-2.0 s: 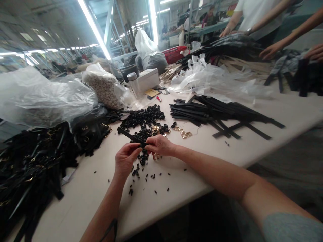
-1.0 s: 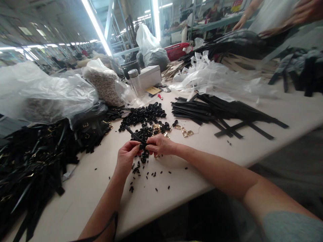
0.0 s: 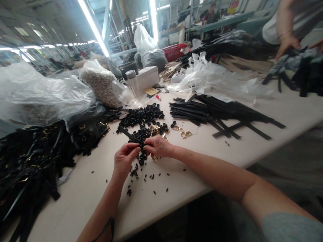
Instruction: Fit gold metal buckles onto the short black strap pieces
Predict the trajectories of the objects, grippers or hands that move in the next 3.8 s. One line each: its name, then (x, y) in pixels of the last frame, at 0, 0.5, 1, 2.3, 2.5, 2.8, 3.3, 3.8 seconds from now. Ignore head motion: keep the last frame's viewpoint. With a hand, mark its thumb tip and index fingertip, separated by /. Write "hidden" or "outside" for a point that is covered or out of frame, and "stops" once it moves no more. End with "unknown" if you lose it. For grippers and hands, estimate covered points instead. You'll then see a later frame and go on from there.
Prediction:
short black strap with gold buckle: (133, 138) (135, 138) (135, 136) (123, 148) (124, 146) (125, 148) (127, 146) (127, 144)

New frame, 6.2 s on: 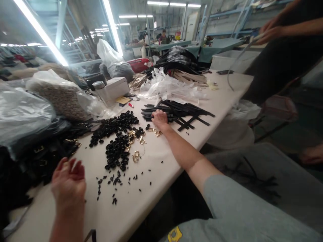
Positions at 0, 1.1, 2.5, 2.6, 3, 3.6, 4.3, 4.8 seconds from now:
left hand: (76, 159)/(73, 156) (109, 156)/(107, 151) (116, 158)/(116, 154) (119, 160)/(118, 157) (118, 162)/(117, 161) (107, 157)/(107, 156) (106, 157)/(103, 152) (106, 158)/(103, 152)
right hand: (152, 119)/(152, 118) (124, 153)/(123, 151) (121, 157)/(123, 158) (121, 158)/(123, 158) (120, 160)/(122, 160) (122, 154)/(124, 155) (122, 158)/(121, 150) (123, 159)/(122, 152)

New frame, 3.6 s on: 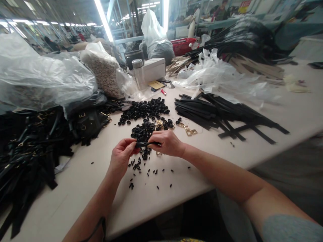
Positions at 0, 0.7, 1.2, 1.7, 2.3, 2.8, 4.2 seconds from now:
short black strap piece: (148, 143) (147, 143) (148, 143) (146, 144) (146, 145) (153, 144) (168, 137)
left hand: (135, 142)/(134, 140) (134, 143)/(131, 135) (133, 143)/(131, 135) (135, 143)/(135, 140) (138, 144)/(139, 150) (139, 145)/(138, 146) (141, 146)/(139, 143)
right hand: (149, 144)/(150, 145) (148, 148)/(147, 139) (148, 149)/(149, 141) (148, 145)/(148, 142) (149, 142)/(149, 140) (149, 149)/(150, 144) (151, 139)/(154, 140)

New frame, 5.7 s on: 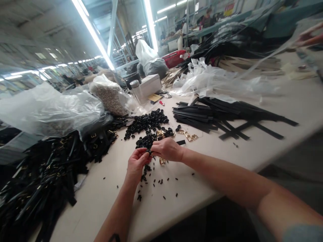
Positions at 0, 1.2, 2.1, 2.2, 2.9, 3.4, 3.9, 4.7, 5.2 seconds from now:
short black strap piece: (166, 146) (165, 141) (163, 133) (162, 134) (154, 146) (153, 147) (156, 143) (156, 145) (158, 142)
left hand: (148, 152)/(145, 150) (154, 156)/(153, 156) (158, 156)/(159, 160) (154, 155)/(154, 158) (141, 147)/(140, 148) (144, 147)/(143, 148) (145, 148)/(146, 148) (148, 151)/(145, 147) (146, 150)/(144, 148)
right hand: (149, 152)/(154, 151) (154, 143)/(159, 143) (155, 134)/(158, 136) (155, 135)/(156, 138) (147, 148)/(150, 149) (144, 152)/(148, 151) (148, 145)/(153, 151) (146, 150)/(150, 151) (150, 140)/(153, 148)

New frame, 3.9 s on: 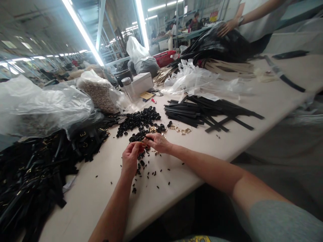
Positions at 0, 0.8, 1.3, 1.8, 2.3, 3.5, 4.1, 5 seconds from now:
short black strap piece: (150, 138) (150, 140) (153, 137) (151, 142) (149, 143) (148, 145) stops
gold metal buckle: (143, 143) (143, 144) (141, 144) (134, 143) (139, 146) (141, 147) stops
left hand: (140, 143)/(140, 144) (143, 146)/(140, 142) (141, 145)/(139, 143) (135, 142)/(132, 142) (139, 146)/(136, 143) (142, 146)/(139, 144) stops
right hand: (143, 141)/(147, 146) (141, 145)/(145, 146) (145, 135)/(148, 143) (144, 143)/(147, 146) (144, 145)/(146, 148) (147, 148)/(148, 151) stops

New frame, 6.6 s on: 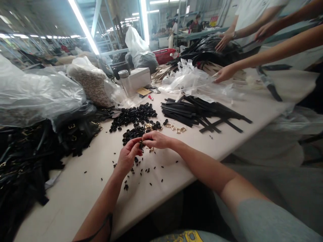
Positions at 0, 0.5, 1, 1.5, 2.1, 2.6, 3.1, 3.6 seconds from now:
short black strap piece: (144, 141) (143, 140) (143, 144) (146, 142) (137, 128) (136, 125) (123, 137) (127, 132)
gold metal buckle: (141, 141) (141, 140) (142, 144) (143, 145) (137, 140) (138, 137) (135, 144) (137, 140)
left hand: (140, 144)/(141, 140) (140, 145)/(141, 140) (142, 147)/(141, 141) (144, 146)/(143, 147) (138, 142)/(138, 141) (141, 142)/(141, 141) (136, 144)/(137, 143) (136, 140)/(137, 138)
right hand: (144, 144)/(145, 147) (145, 143)/(146, 147) (146, 142)/(148, 145) (147, 133)/(147, 135) (137, 147)/(134, 141) (137, 140)/(134, 142) (135, 147)/(136, 153) (139, 140)/(144, 145)

